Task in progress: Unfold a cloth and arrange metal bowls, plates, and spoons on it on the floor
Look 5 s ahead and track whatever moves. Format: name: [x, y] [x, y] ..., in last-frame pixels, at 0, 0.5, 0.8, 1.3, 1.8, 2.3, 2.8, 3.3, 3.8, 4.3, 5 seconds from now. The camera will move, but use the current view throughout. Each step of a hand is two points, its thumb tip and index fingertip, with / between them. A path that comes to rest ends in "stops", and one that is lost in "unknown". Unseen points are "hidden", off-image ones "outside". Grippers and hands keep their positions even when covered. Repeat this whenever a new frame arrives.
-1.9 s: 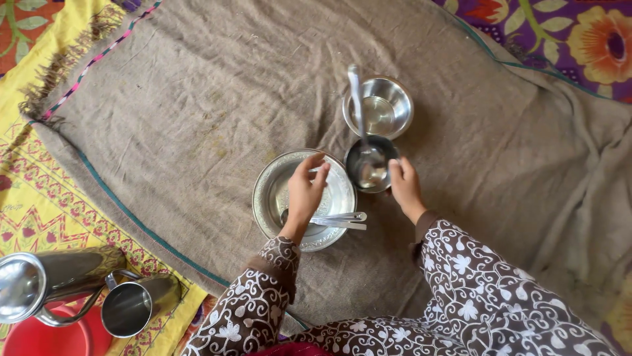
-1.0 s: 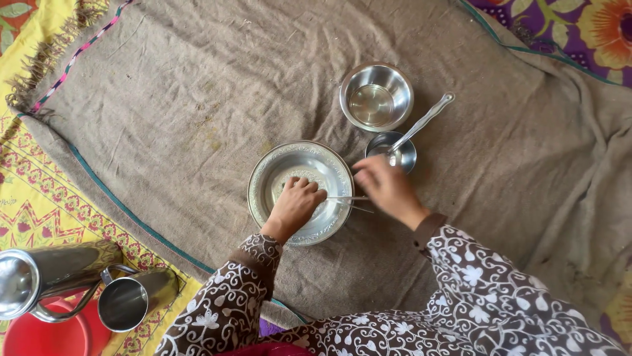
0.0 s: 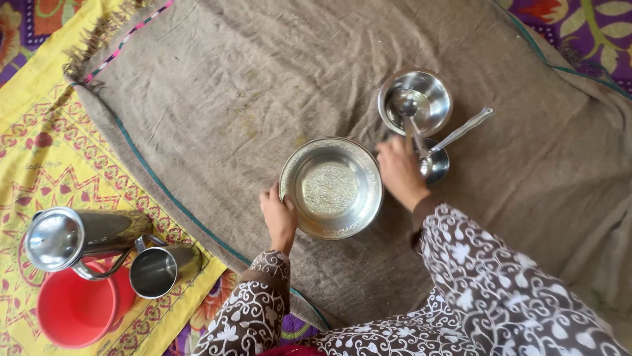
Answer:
small steel bowl: [432, 164] [432, 164] [432, 164] [432, 164] [432, 164] [419, 159] [457, 118] [454, 117] [454, 117] [454, 117] [451, 92]
long steel ladle: [457, 133] [457, 133] [457, 133] [457, 133] [457, 133] [448, 135] [495, 109] [490, 109] [490, 109] [490, 109] [489, 89]
medium steel bowl: [415, 103] [415, 103] [415, 103] [415, 103] [412, 91] [414, 78] stops
bunch of steel spoons: [412, 127] [412, 127] [412, 127] [412, 127] [410, 101] [412, 93] stops
engraved metal plate: [330, 188] [321, 182] [296, 124] [319, 122] [325, 129] stops
smooth steel plate: hidden [362, 218] [331, 191] [352, 234] [352, 234] [352, 234] [359, 234] [362, 230] [374, 224] [417, 188] [412, 175]
smooth steel plate: hidden hidden hidden hidden hidden hidden hidden hidden hidden [359, 220] [338, 215]
left hand: [286, 197]/[276, 181] [271, 190]/[271, 190] [260, 160]/[260, 161] [285, 154]/[282, 155] [301, 178]/[297, 174] [324, 203]/[322, 196] [324, 202]/[316, 197] [334, 186]/[328, 188] [341, 175]/[348, 184] [322, 183]/[326, 185] [303, 182]/[308, 186]
right hand: [379, 156]/[381, 148] [381, 159]/[382, 145] [369, 176]/[374, 159] [394, 214]/[397, 189] [418, 118]/[413, 120] [438, 168]/[447, 165] [456, 136]/[460, 131] [398, 198]/[398, 196] [418, 190]/[414, 186] [469, 181]/[468, 180] [442, 111]/[459, 113]

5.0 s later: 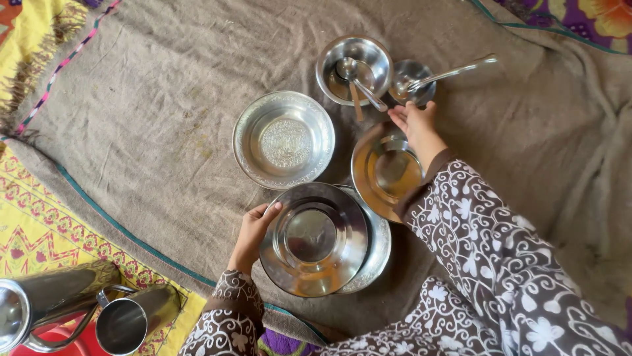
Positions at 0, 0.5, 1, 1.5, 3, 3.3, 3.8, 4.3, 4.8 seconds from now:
small steel bowl: [412, 83] [425, 73] stops
long steel ladle: [449, 73] [465, 71] stops
smooth steel plate: [393, 171] [393, 171] [401, 172] [406, 161] stops
smooth steel plate: [313, 239] [313, 241] [295, 233] [228, 209] [214, 207] stops
engraved metal plate: [367, 242] [367, 242] [367, 242] [367, 242] [429, 248] [408, 232] [388, 236] stops
engraved metal plate: hidden hidden hidden hidden [305, 261] [299, 261] [274, 287] stops
left hand: [278, 205]/[285, 208] [277, 208]/[285, 210] [245, 209]/[256, 208] [180, 240]/[188, 226] [261, 256]/[256, 238] [254, 253]/[250, 239] [259, 280]/[250, 264] unknown
right hand: [408, 102]/[426, 101] [377, 91]/[370, 93] [391, 137]/[396, 111] [365, 151]/[369, 150] [485, 248]/[481, 251] [455, 236]/[453, 236] [339, 256]/[341, 239] unknown

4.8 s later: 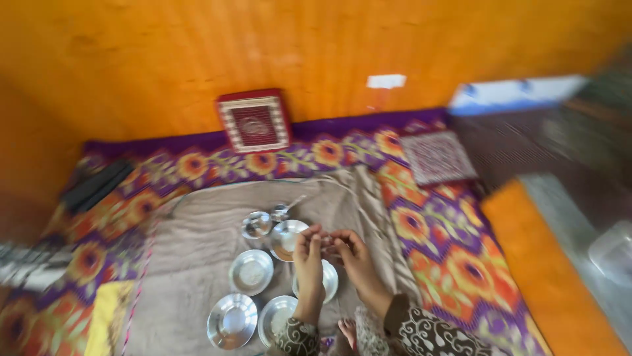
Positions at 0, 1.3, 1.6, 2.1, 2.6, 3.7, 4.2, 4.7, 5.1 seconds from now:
left hand: [316, 236]/[318, 228] outside outside outside outside outside outside outside outside
right hand: [338, 240]/[332, 238] outside outside outside outside outside outside outside outside

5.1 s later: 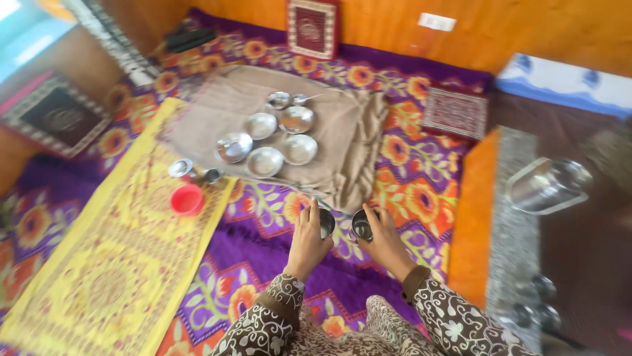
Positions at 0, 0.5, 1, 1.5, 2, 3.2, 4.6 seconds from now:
small steel tumbler: [323, 222] [240, 224] [218, 215] [183, 210] [138, 208] [96, 244] [104, 236]
small steel tumbler: [363, 224] [275, 211] [246, 196] [214, 190] [164, 190] [113, 212] [112, 215]
left hand: [328, 239]/[311, 197] [253, 237]/[223, 208] [235, 226]/[198, 206] [202, 219]/[163, 203] [158, 219]/[123, 200] [106, 249]/[83, 244] [120, 238]/[91, 235]
right hand: [360, 240]/[367, 204] [277, 226]/[272, 188] [253, 212]/[241, 183] [228, 205]/[208, 177] [179, 203]/[161, 178] [130, 217]/[114, 207] [131, 224]/[116, 207]

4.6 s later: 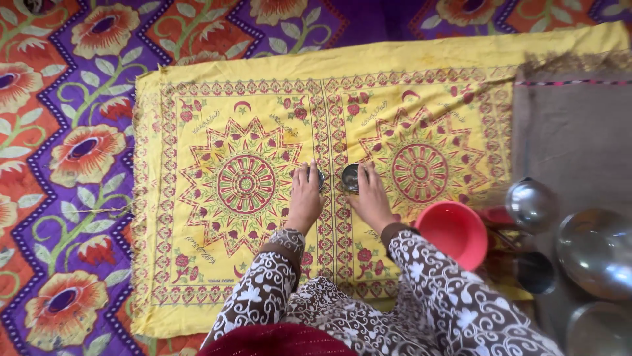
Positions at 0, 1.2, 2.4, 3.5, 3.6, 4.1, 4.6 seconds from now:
small steel tumbler: [315, 179] [300, 230] stops
small steel tumbler: [352, 178] [339, 226] stops
right hand: [346, 198]/[363, 163] outside unknown

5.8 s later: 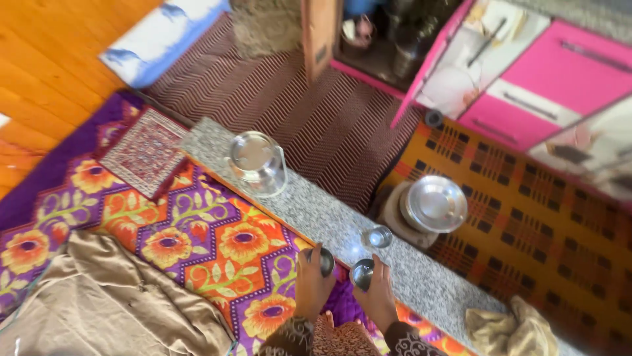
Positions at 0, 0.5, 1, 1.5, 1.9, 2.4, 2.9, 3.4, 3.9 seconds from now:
small steel tumbler: [322, 261] [305, 345] outside outside outside hidden hidden outside outside
small steel tumbler: [363, 273] [344, 324] outside outside outside outside outside outside outside
left hand: [332, 275]/[318, 243] [328, 348]/[287, 328] outside outside outside unknown
right hand: [354, 287]/[377, 251] [338, 342]/[349, 291] outside outside outside outside outside outside outside

